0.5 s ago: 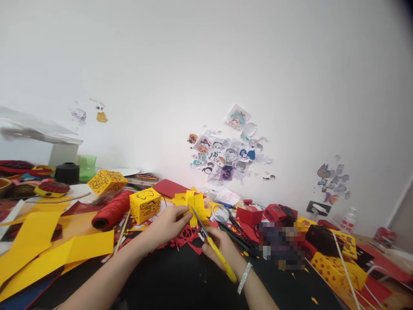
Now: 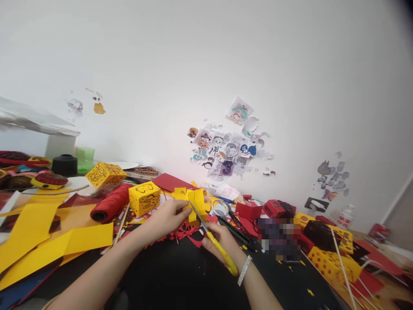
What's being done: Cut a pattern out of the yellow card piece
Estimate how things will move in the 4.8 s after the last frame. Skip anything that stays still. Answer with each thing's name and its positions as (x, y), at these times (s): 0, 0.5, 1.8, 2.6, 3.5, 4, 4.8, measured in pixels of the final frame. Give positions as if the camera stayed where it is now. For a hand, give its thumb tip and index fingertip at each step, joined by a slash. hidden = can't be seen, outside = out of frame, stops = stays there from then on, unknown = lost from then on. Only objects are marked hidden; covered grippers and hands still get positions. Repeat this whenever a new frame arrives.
left hand: (195, 209)/(186, 220) (202, 208)/(195, 221) (206, 212)/(201, 225) (198, 201)/(190, 218) (197, 205)/(186, 217) (196, 206)/(183, 217) (197, 202)/(192, 202)
right hand: (199, 243)/(197, 232) (203, 235)/(197, 228) (201, 228)/(197, 227) (203, 228)/(198, 226) (205, 229)/(197, 226) (203, 230)/(196, 228) (206, 227)/(198, 228)

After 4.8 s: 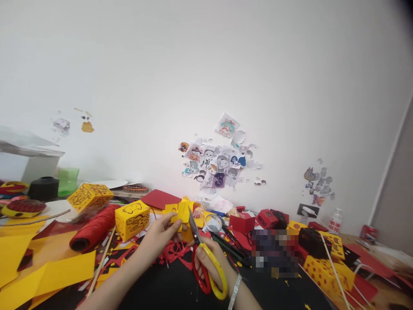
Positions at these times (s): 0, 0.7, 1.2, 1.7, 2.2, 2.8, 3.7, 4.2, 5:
yellow and red scissors: (205, 252) (204, 254) (203, 255) (203, 255) (204, 253) (205, 255) (201, 258) (202, 258) (197, 260)
yellow card cross cutout: (183, 216) (181, 217) (179, 220) (179, 222) (186, 226) (187, 230) (188, 231) (191, 234) (191, 241)
yellow card offcut: hidden (192, 208) (191, 212) (190, 213) (196, 217) (198, 222) stops
left hand: (187, 221)/(183, 221) (182, 220)/(170, 230) (180, 221)/(170, 231) (180, 218)/(176, 228) (186, 221)/(179, 206) (188, 226)/(179, 233) (190, 224)/(182, 232) (190, 225)/(181, 235) (190, 230)/(181, 239)
right hand: (197, 246)/(189, 248) (193, 258)/(188, 251) (190, 259)/(187, 251) (189, 263)/(189, 252) (193, 254)/(189, 249) (192, 262)/(189, 251) (188, 256)/(184, 254) (188, 256)/(187, 254) unknown

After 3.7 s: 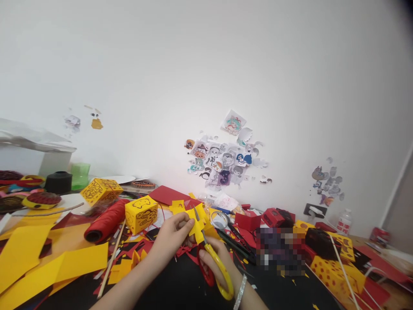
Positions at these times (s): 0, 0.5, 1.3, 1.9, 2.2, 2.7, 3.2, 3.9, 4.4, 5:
yellow card cross cutout: (197, 226) (200, 230) (199, 236) (192, 222) (197, 231) (203, 235) (205, 239) (204, 234) (203, 229) (202, 233)
left hand: (199, 220)/(191, 228) (198, 221)/(190, 231) (198, 226)/(190, 234) (190, 217)/(184, 224) (198, 224)/(191, 231) (203, 229)/(199, 237) (210, 238)/(201, 240) (204, 228)/(199, 232) (209, 236)/(202, 229) (210, 236)/(196, 240)

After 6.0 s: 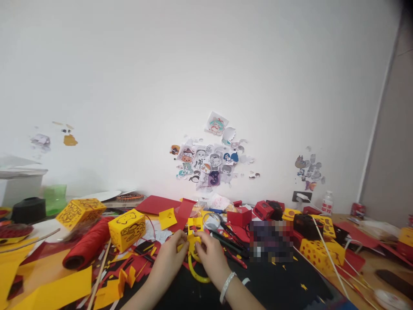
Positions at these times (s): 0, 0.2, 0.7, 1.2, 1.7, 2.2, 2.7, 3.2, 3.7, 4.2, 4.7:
yellow card cross cutout: (192, 240) (193, 244) (194, 252) (196, 253) (195, 243) (197, 240) (198, 244) (195, 242) (197, 241) (195, 244) (196, 248)
left hand: (188, 243)/(188, 244) (188, 245)/(189, 249) (190, 253)/(192, 257) (197, 255)/(198, 247) (194, 243)/(193, 237) (195, 243)/(192, 236) (198, 246)/(194, 237) (197, 248)/(194, 238) (198, 247)/(198, 238) (197, 255)/(196, 244) (196, 243)/(195, 244)
right hand: (198, 243)/(192, 237) (198, 238)/(197, 239) (198, 246)/(193, 248) (196, 243)/(193, 245) (200, 233)/(201, 232) (201, 235)/(201, 230) (205, 231)/(195, 236) (198, 240)/(198, 238) (200, 240)/(196, 239) stops

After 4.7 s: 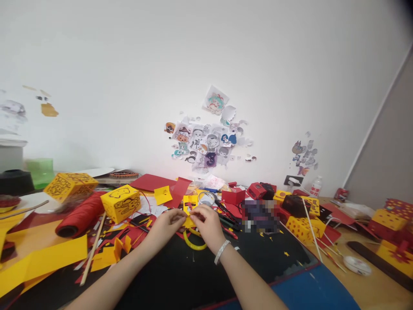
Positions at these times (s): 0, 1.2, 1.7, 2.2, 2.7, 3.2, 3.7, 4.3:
yellow card cross cutout: (189, 221) (186, 212) (189, 216) (186, 212) (186, 212) (186, 212) (187, 211) (186, 216)
left hand: (189, 217)/(188, 218) (186, 214)/(192, 209) (190, 214)/(194, 215) (185, 207)/(184, 213) (185, 209)/(182, 215) (185, 210)/(182, 216) (185, 208)/(186, 209) (188, 212)/(195, 212)

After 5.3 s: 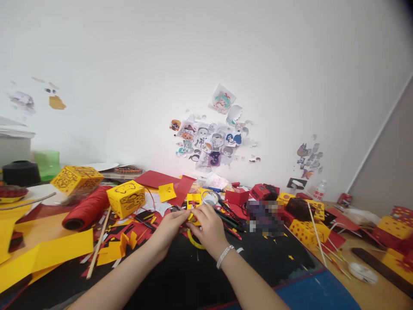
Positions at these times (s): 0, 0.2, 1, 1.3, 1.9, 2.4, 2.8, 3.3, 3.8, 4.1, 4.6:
yellow card cross cutout: (192, 217) (194, 216) (195, 211) (195, 209) (191, 217) (191, 218) (193, 217) (190, 218) (187, 222) (191, 227) (190, 221)
left hand: (194, 211)/(197, 212) (194, 212)/(195, 209) (194, 211)/(198, 210) (192, 208)/(193, 202) (193, 216)/(190, 212) (192, 210)/(188, 217) (194, 214)/(190, 218) (194, 215)/(191, 218) (192, 215)/(189, 220) (194, 221)/(195, 221) (187, 217)/(193, 220)
right hand: (190, 221)/(187, 213) (191, 220)/(189, 213) (195, 215)/(192, 209) (197, 213)/(195, 204) (195, 224)/(187, 214) (194, 216)/(191, 214) (193, 214)/(193, 218) (194, 217)/(193, 215) (189, 221)/(190, 218) (195, 214)/(195, 218) (196, 216)/(195, 216)

